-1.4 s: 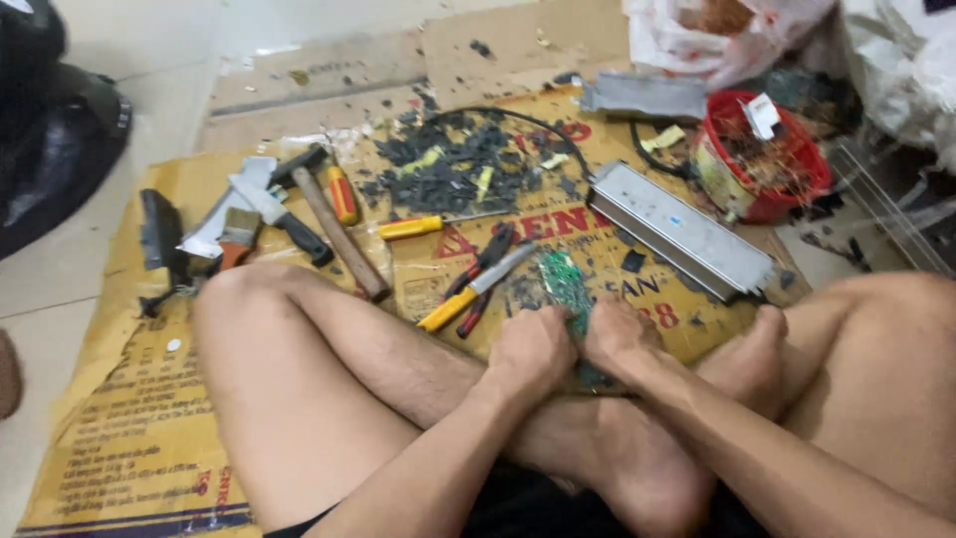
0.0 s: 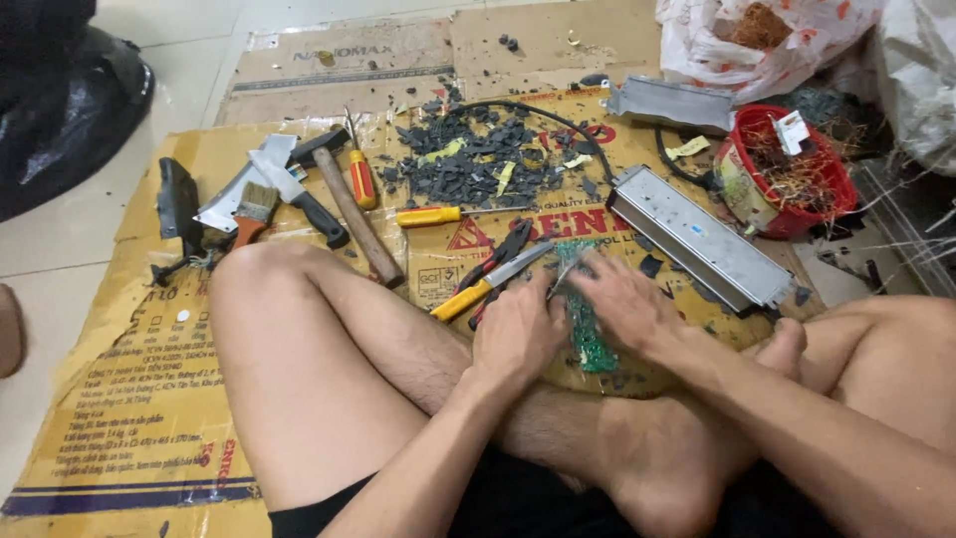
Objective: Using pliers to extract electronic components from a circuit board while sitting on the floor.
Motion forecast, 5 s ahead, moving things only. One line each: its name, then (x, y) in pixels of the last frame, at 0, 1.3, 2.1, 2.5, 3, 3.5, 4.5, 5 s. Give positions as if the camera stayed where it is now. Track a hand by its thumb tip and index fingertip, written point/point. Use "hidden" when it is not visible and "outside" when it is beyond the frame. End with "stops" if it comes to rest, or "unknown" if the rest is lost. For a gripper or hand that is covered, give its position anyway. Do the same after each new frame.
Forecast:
left hand: (557, 303)/(551, 285) (574, 327)/(574, 336) (573, 328)/(578, 333) (578, 331)/(586, 331) (569, 313)/(565, 323) (567, 315)/(580, 311) (588, 327)/(593, 322) (589, 310)/(590, 304)
right hand: (611, 296)/(567, 274) (586, 332)/(602, 282) (593, 331)/(605, 286) (591, 328)/(602, 283) (591, 329)/(601, 287) (598, 331)/(607, 290) (594, 326)/(601, 285) (606, 308)/(605, 284)

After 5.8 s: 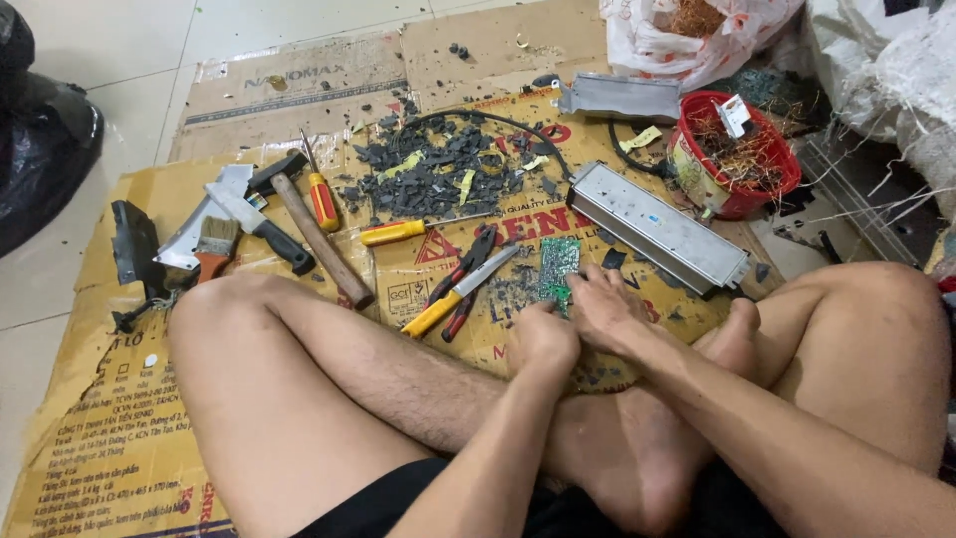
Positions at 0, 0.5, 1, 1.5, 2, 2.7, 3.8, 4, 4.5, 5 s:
left hand: (558, 314)/(564, 308) (547, 312)/(557, 308) (552, 303)/(551, 324) (543, 314)/(551, 307) (514, 292)/(513, 285) (538, 322)/(539, 335) (535, 306)/(539, 301) (551, 319)/(557, 312) (521, 297)/(526, 292) (542, 317)/(557, 309)
right hand: (577, 304)/(569, 282) (567, 323)/(571, 283) (567, 314)/(569, 280) (562, 329)/(573, 283) (567, 321)/(571, 281) (565, 312)/(569, 280) (567, 317)/(577, 278) (566, 314)/(577, 279) (567, 315)/(577, 281) (581, 333)/(599, 292)

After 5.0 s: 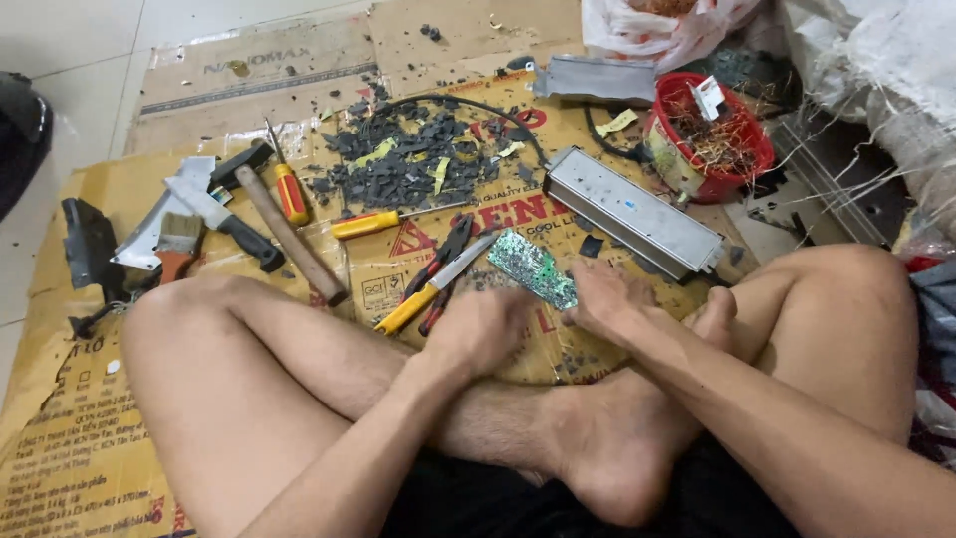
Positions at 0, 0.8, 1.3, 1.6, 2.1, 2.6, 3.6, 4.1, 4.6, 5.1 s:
green and tan circuit board: (553, 282) (538, 283) (531, 287) (533, 289) stops
yellow-handled knife: (436, 285) (430, 263) (425, 280) stops
left hand: (519, 310)/(534, 302) (448, 263)/(452, 255) (485, 313)/(498, 313) (474, 312)/(486, 310) (474, 310)/(479, 308) (483, 304)/(495, 302) (479, 299)/(490, 291) (502, 319)/(517, 317) (520, 330)/(545, 324) (537, 321)/(557, 325)
right hand: (560, 325)/(576, 284) (527, 324)/(564, 284) (535, 298)/(537, 272) (537, 305)/(534, 273) (536, 304)/(536, 273) (538, 304)/(537, 273) (536, 305)/(541, 277) (575, 302)/(583, 285) (574, 327)/(586, 295) (575, 325)/(586, 293)

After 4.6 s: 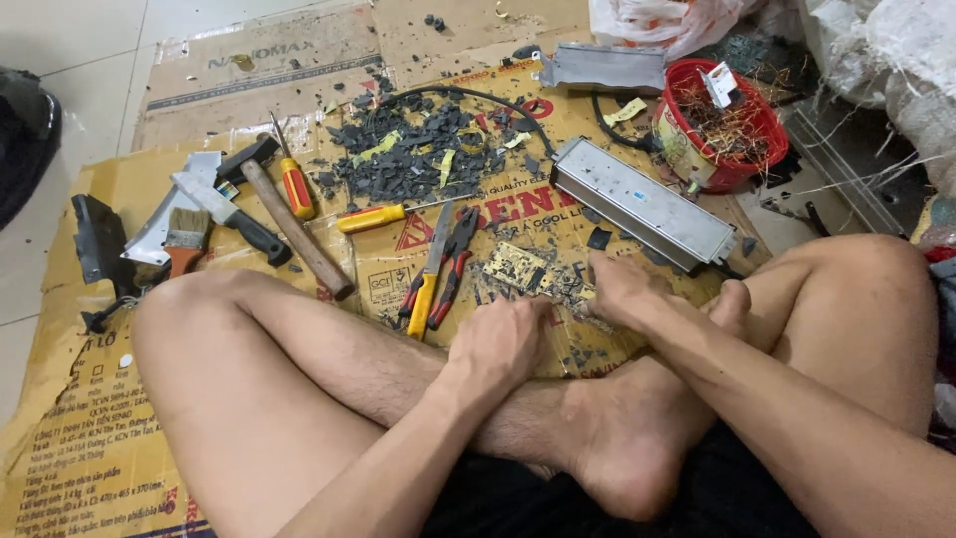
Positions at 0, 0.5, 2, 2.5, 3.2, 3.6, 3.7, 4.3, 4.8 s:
green and tan circuit board: (550, 282) (548, 281) (554, 274) (554, 274) (554, 263) (559, 271) (552, 265) stops
left hand: (528, 322)/(554, 316) (545, 314)/(566, 318) (563, 312)/(572, 316) (568, 307)/(573, 309) (568, 300)/(572, 310) (550, 291)/(554, 303) (547, 292)/(556, 303) (533, 298)/(546, 301) (549, 313)/(557, 310)
right hand: (583, 319)/(596, 287) (584, 317)/(596, 285) (587, 317)/(612, 296) (593, 319)/(615, 297) (600, 294)/(615, 289) (582, 306)/(604, 276) (582, 309)/(601, 280) (577, 305)/(599, 272) (574, 307)/(601, 274)

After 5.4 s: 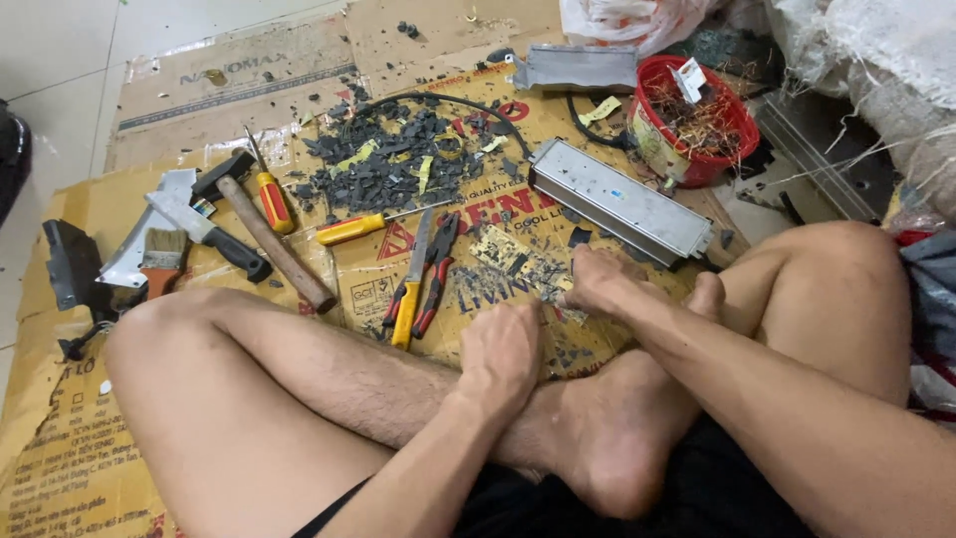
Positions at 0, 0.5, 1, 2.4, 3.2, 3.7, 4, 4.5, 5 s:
left hand: (523, 317)/(533, 316) (526, 321)/(534, 325) (548, 318)/(565, 312) (532, 330)/(547, 322) (547, 321)/(549, 327) (544, 310)/(536, 334) (535, 320)/(523, 344) (521, 328)/(516, 346) (516, 328)/(531, 329)
right hand: (560, 306)/(584, 269) (580, 313)/(586, 286) (594, 323)/(591, 286) (578, 300)/(582, 288) (569, 300)/(578, 285) (561, 307)/(570, 296) (561, 304)/(570, 293) (567, 307)/(570, 299) (562, 310)/(570, 304)

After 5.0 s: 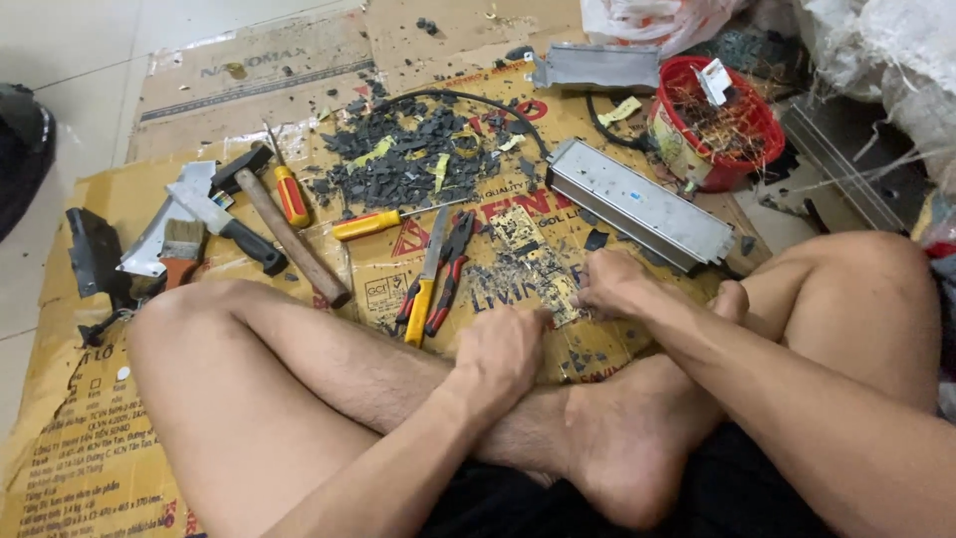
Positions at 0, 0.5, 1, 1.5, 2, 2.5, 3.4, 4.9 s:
green and tan circuit board: (539, 266) (543, 260) (541, 258) (535, 239) (537, 250) stops
long yellow-handled screwdriver: (394, 218) (394, 218) (394, 218) (394, 218) (387, 233) (385, 240) (497, 301) (524, 292)
left hand: (531, 328)/(545, 330) (543, 322)/(551, 330) (547, 314)/(565, 325) (497, 287)/(502, 291) (380, 257)/(368, 234) (408, 253)/(391, 257) (498, 310)/(507, 290) (531, 307)/(540, 314)
right hand: (576, 311)/(584, 305) (569, 321)/(593, 293) (568, 312)/(592, 286) (557, 295)/(573, 271) (569, 282)/(584, 263) (571, 277)/(578, 261) (568, 279)/(575, 266) (571, 269)/(571, 260)

